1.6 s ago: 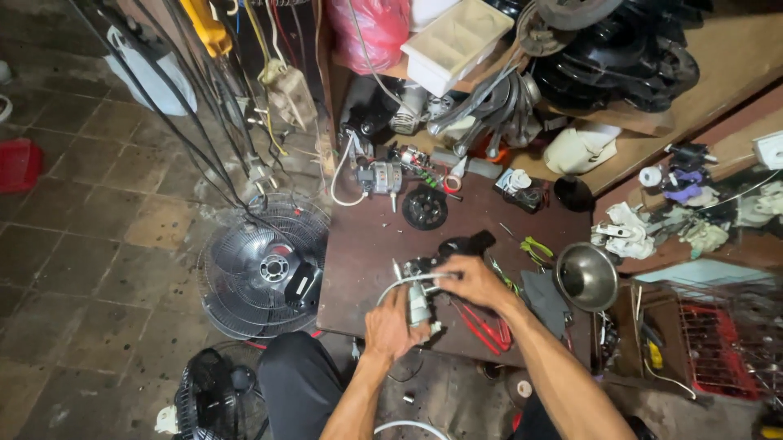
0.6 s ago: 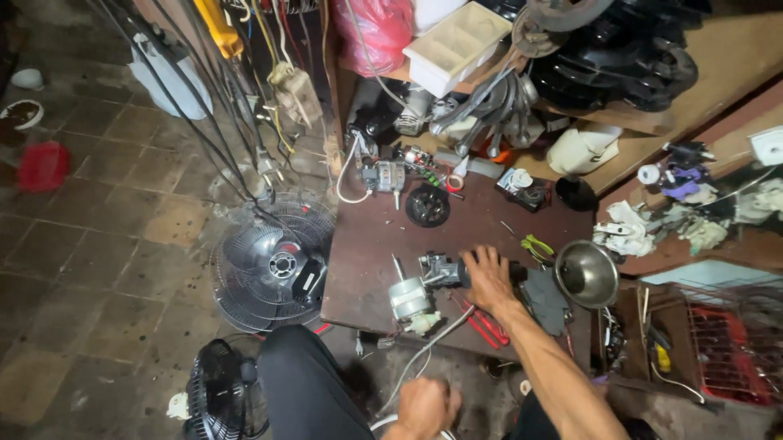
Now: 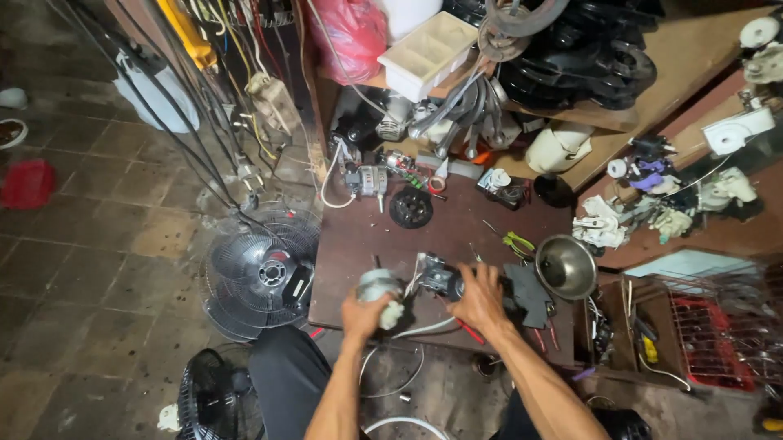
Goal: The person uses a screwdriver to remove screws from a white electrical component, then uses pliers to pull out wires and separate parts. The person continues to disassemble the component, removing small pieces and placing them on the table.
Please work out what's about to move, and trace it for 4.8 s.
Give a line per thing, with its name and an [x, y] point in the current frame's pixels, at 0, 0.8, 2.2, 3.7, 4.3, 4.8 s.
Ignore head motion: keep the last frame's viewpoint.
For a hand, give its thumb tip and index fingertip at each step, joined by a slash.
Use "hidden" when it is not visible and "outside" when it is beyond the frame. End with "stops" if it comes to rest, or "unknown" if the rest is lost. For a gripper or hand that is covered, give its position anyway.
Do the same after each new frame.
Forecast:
silver fan motor with white gearbox: [382, 293] [408, 240] [448, 278] stops
black plastic fan neck bracket: [442, 280] [391, 308] [356, 289] stops
red-handled screwdriver: [484, 313] [484, 313] [484, 313] [483, 299] [477, 288] [482, 301]
left hand: [398, 295]/[369, 286] [418, 260]/[399, 222] [412, 270]/[412, 255] [432, 311]/[434, 261] [428, 301]/[438, 255] [430, 300]/[437, 255]
right hand: [450, 311]/[460, 269] [357, 304]/[368, 326] [441, 331]/[453, 328] [493, 315]/[493, 309] [479, 313]/[480, 299] [481, 317]/[483, 305]

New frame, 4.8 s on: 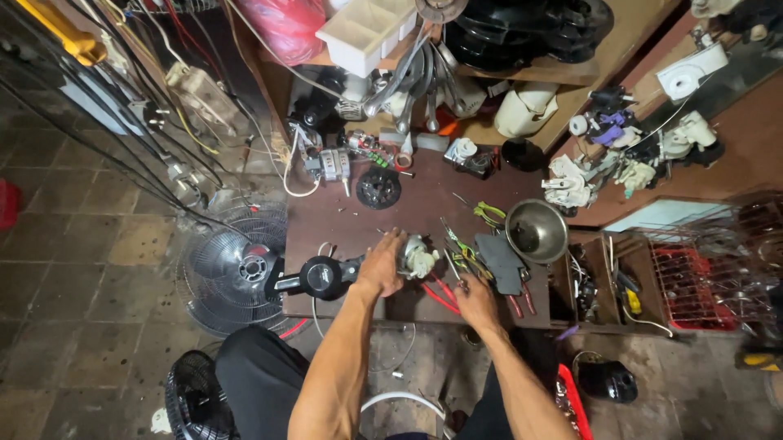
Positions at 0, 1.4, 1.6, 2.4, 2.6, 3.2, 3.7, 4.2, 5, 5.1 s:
red-handled screwdriver: [458, 275] [433, 292] [432, 290] [427, 286] [429, 288] [421, 283] stops
left hand: [401, 280]/[405, 234] [415, 277]/[408, 237] [414, 277]/[408, 235] [404, 272]/[410, 235] [403, 272]/[409, 234] [406, 283]/[407, 239] [405, 272]/[399, 245] [410, 274]/[410, 271] stops
right hand: [458, 291]/[460, 278] [439, 303]/[431, 291] [436, 307]/[429, 293] [439, 307]/[433, 286] [429, 297]/[439, 278] [430, 292]/[435, 296] [423, 290]/[430, 292] [423, 292]/[426, 288] [417, 288]/[418, 289] [420, 292]/[420, 292]

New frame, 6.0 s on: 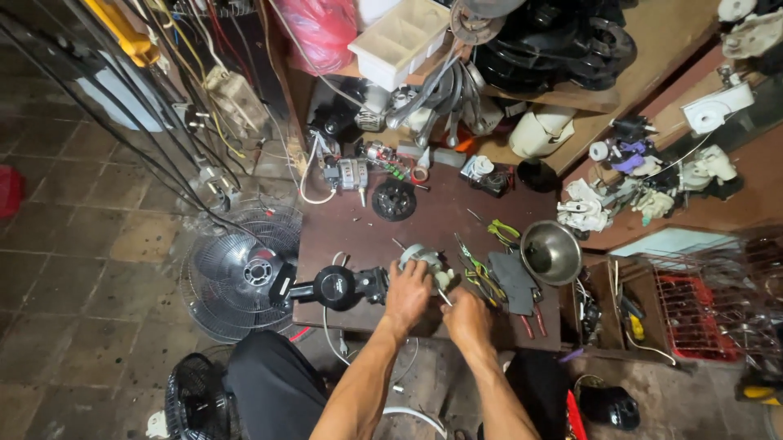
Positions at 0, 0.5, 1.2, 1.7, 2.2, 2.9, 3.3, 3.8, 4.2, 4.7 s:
red-handled screwdriver: [445, 299] [471, 364] [466, 321] [459, 293] [462, 295] [472, 300] [463, 303] [458, 288] stops
left hand: [430, 280]/[427, 284] [374, 257]/[382, 249] [348, 226]/[347, 228] [440, 269]/[418, 236] [439, 269]/[418, 237] [444, 269]/[429, 240] [441, 272]/[433, 243] [436, 274]/[431, 246] [432, 273]/[431, 245] [433, 268]/[428, 240]
right hand: [444, 306]/[446, 299] [463, 325]/[460, 322] [463, 319]/[464, 303] [462, 300]/[460, 289] [463, 298]/[461, 290] [479, 290]/[468, 287] [464, 290]/[457, 291] [460, 300]/[455, 296] [462, 303]/[456, 295] [461, 286]/[467, 286]

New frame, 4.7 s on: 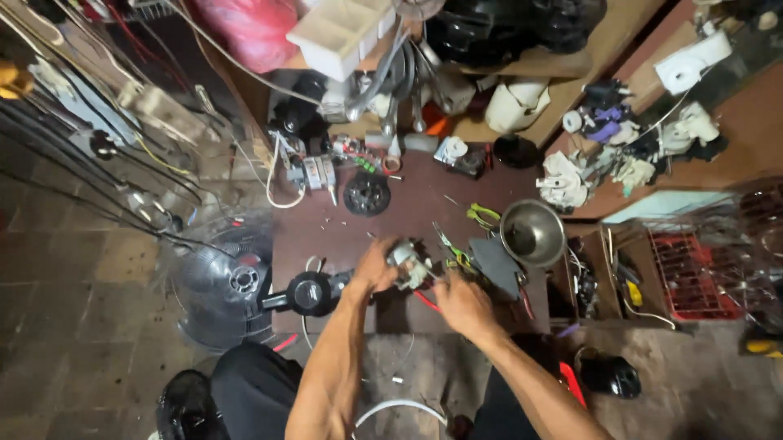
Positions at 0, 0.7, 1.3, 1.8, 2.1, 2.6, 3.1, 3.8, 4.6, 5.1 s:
red-handled screwdriver: [434, 279] [438, 280] [432, 275] [433, 271] [435, 273] [458, 288] [474, 290] [472, 326] [470, 367] [460, 363]
left hand: [408, 266]/[402, 236] [407, 273]/[400, 242] [408, 270]/[398, 240] [410, 270]/[398, 239] [409, 269]/[398, 239] [407, 270]/[408, 239] [420, 252]/[416, 257] [420, 250]/[417, 254] [331, 239]/[332, 223] [310, 221]/[308, 232]
right hand: [439, 282]/[448, 279] [438, 294]/[448, 290] [431, 281]/[443, 277] [427, 279]/[436, 280] [430, 284]/[440, 272] [428, 277]/[436, 266] [436, 277]/[440, 257] [433, 280]/[432, 276] [456, 338]/[456, 333] [452, 334]/[445, 331]

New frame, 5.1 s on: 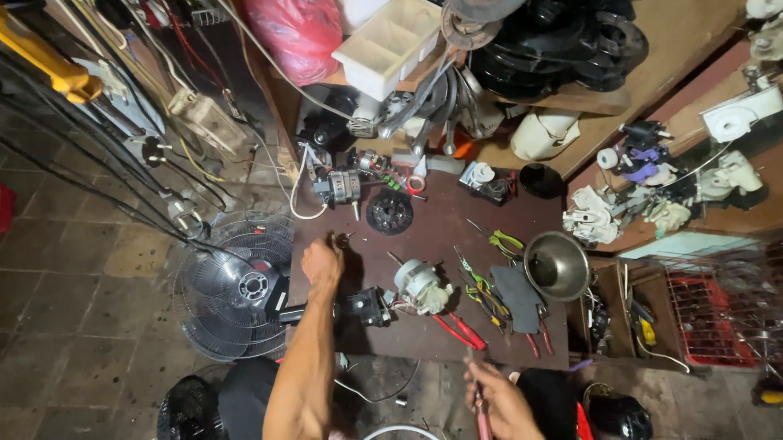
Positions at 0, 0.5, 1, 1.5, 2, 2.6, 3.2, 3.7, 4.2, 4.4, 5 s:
silver fan motor with white gearbox: [421, 286] [426, 287] [430, 275] [432, 265] [433, 259] [430, 266] [432, 268] [434, 272] [434, 269] [435, 270] [435, 275]
red-handled screwdriver: [478, 397] [465, 379] [466, 338] [466, 309] [471, 298] [466, 292] [464, 294] [466, 292] [470, 287] [466, 288] [457, 315]
left hand: [332, 236]/[329, 247] [431, 325]/[421, 265] [417, 303]/[426, 248] [422, 290]/[428, 249] [422, 285]/[428, 243] [426, 295]/[428, 247] [428, 297]/[431, 248] [429, 297]/[431, 252] [429, 294]/[431, 250] [429, 296]/[429, 254] [428, 304]/[429, 256]
right hand: [471, 365]/[464, 361] [460, 382]/[461, 359] [465, 350]/[461, 328] [468, 317]/[462, 305] [473, 307]/[467, 296] [473, 299]/[466, 293] [474, 315]/[476, 316] [474, 317]/[477, 320] [474, 311]/[472, 316] [473, 310]/[471, 316] [463, 318]/[466, 321]

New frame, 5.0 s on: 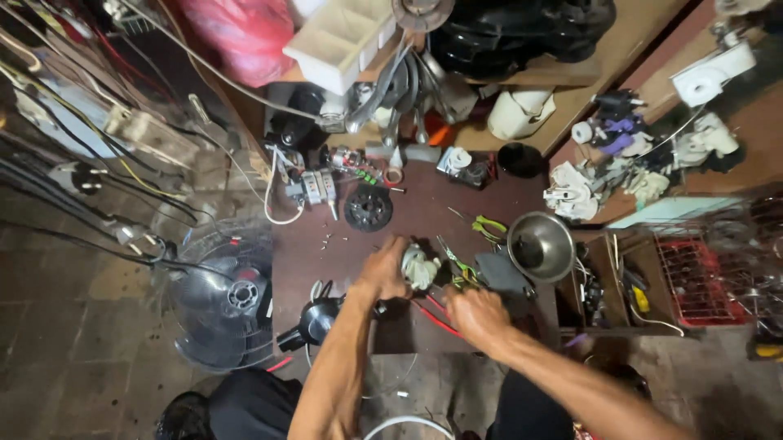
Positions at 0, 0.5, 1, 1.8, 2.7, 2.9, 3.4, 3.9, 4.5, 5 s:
silver fan motor with white gearbox: [417, 266] [422, 273] [359, 300] [359, 316] [366, 305] [361, 305] [353, 314] [339, 322] [336, 315] [340, 306]
red-handled screwdriver: [440, 306] [440, 308] [401, 333] [395, 372] [402, 338] [402, 353] [401, 361] [376, 374] [381, 376] [377, 364]
left hand: [410, 297]/[408, 248] [433, 258]/[394, 260] [327, 293]/[347, 277] [342, 296]/[344, 296] [345, 291]/[349, 282] [340, 291]/[344, 287] [342, 307]/[338, 286] [334, 310]/[336, 304] [327, 295]/[328, 292] [333, 287]/[331, 283]
right hand: [446, 308]/[451, 310] [448, 316]/[445, 306] [413, 363]/[403, 333] [396, 365]/[387, 350] [401, 347]/[404, 331] [410, 365]/[400, 347] [402, 377]/[398, 356] [378, 383]/[373, 369] [381, 371]/[375, 354] [372, 359]/[376, 346]

